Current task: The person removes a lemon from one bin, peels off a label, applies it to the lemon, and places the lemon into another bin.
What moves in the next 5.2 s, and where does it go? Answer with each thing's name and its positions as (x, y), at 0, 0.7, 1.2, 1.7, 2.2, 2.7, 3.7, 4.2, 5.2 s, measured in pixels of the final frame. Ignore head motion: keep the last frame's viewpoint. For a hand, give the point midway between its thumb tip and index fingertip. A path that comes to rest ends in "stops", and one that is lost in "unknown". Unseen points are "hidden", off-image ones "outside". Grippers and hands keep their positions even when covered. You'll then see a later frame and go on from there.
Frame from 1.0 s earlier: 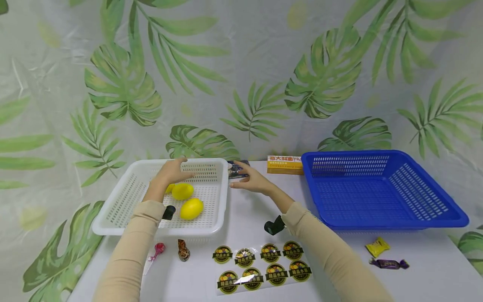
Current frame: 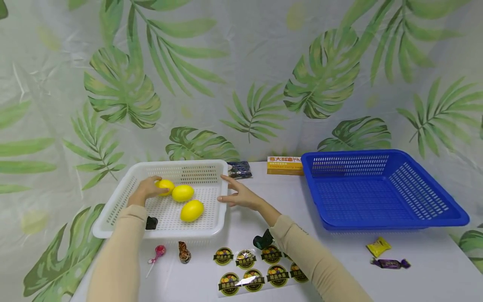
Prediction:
yellow lemon: (165, 187) (166, 187) (167, 182) (190, 173) (237, 182) (273, 199) (269, 205) stops
left hand: (169, 184) (169, 188) (171, 185) (195, 174) (241, 184) (276, 199) (273, 204) (264, 216) (254, 247)
right hand: (224, 186) (226, 186) (239, 185) (267, 212) (284, 240) (286, 252) (288, 251) (277, 254) (270, 250)

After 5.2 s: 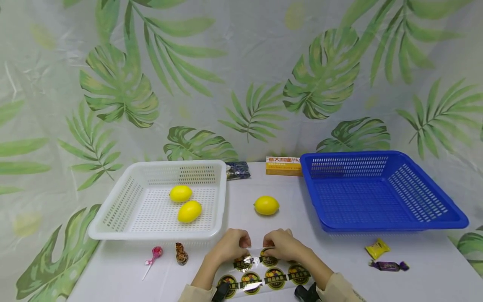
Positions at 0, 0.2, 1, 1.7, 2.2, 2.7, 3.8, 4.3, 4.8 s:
sheet of round stickers: (260, 269) (264, 265) (276, 258) (276, 256) (274, 251) (272, 241) (274, 241) (275, 242) (278, 247)
left hand: (252, 248) (253, 244) (258, 238) (255, 231) (250, 218) (251, 210) (258, 212) (271, 218) (266, 217)
right hand: (268, 251) (272, 248) (285, 243) (286, 239) (286, 230) (290, 223) (285, 222) stops

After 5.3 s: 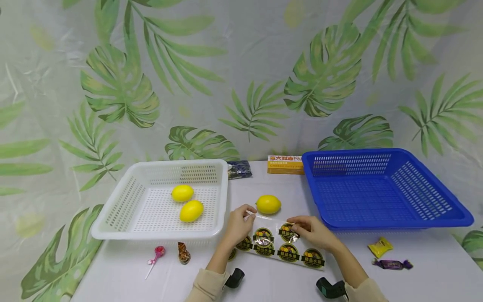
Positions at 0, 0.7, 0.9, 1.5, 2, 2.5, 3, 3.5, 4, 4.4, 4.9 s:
yellow lemon: (268, 205) (268, 205) (268, 205) (268, 205) (268, 205) (268, 205) (268, 205) (268, 205) (271, 199) (273, 182) (272, 179)
sheet of round stickers: (275, 242) (268, 250) (269, 250) (267, 246) (261, 242) (257, 243) (259, 260) stops
round black and gold label: hidden (300, 243) (300, 243) (298, 236) (289, 227) (282, 226) (269, 208) (257, 195) (256, 183) (265, 176) (271, 176)
left hand: (258, 213) (278, 230) (279, 231) (283, 231) (278, 223) (279, 220) (266, 206) (253, 194) (252, 183) (261, 173) (268, 170)
right hand: (292, 224) (287, 232) (287, 231) (286, 226) (291, 220) (290, 225) (293, 240) (278, 207) (272, 196) (273, 181) (269, 178)

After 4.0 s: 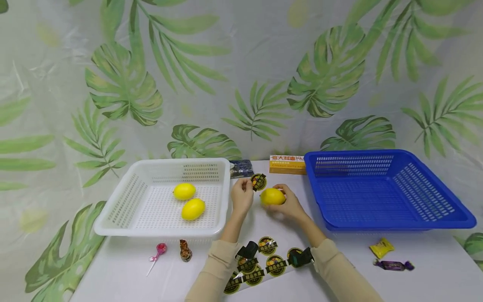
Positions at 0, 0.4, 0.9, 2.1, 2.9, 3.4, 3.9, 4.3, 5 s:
yellow lemon: (272, 198) (275, 182) (274, 179) (271, 178) (268, 181) stops
round black and gold label: (258, 182) (267, 176) (273, 175) (275, 179) (270, 182) (272, 185) (272, 185) (270, 184) (274, 184)
left hand: (254, 182) (263, 172) (270, 169) (269, 170) (272, 182) (267, 179) (263, 175) (272, 183) (270, 187)
right hand: (273, 196) (275, 181) (271, 178) (271, 179) (266, 183) (267, 185) (269, 184) (267, 184) (271, 184)

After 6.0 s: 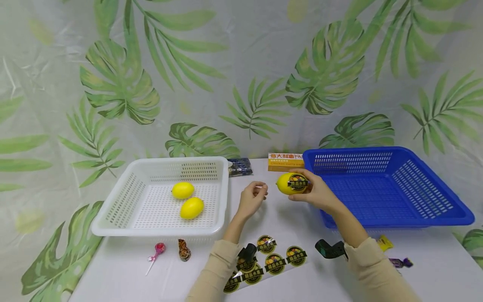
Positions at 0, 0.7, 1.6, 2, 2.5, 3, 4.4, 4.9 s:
yellow lemon: (292, 183) (333, 159) (326, 171) (324, 175) stops
round black and gold label: (297, 183) (340, 157) (330, 168) (327, 173) stops
left hand: (270, 185) (312, 184) (322, 188) (322, 188) (322, 188) (318, 188) (185, 169) (185, 173)
right hand: (291, 183) (332, 160) (327, 171) (326, 178) (330, 177) (336, 172) (227, 178) (224, 185)

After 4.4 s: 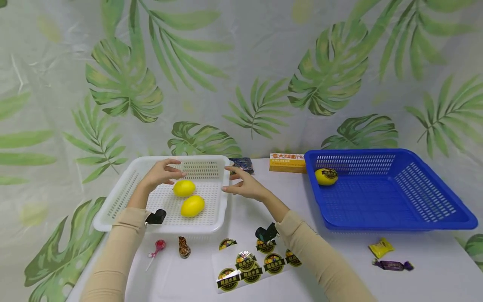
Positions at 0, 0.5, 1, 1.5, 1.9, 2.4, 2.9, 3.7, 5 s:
yellow lemon: (184, 189) (184, 189) (184, 189) (180, 179) (194, 169) (243, 180) (272, 195) stops
sheet of round stickers: (259, 258) (259, 258) (259, 258) (259, 258) (259, 258) (259, 258) (259, 258) (259, 258) (261, 224)
left hand: (187, 168) (186, 172) (195, 185) (191, 175) (203, 164) (252, 178) (279, 193) (279, 198) (266, 194)
right hand: (228, 177) (225, 184) (225, 184) (245, 194) (274, 218) (293, 237) (295, 247) (293, 247) (290, 206)

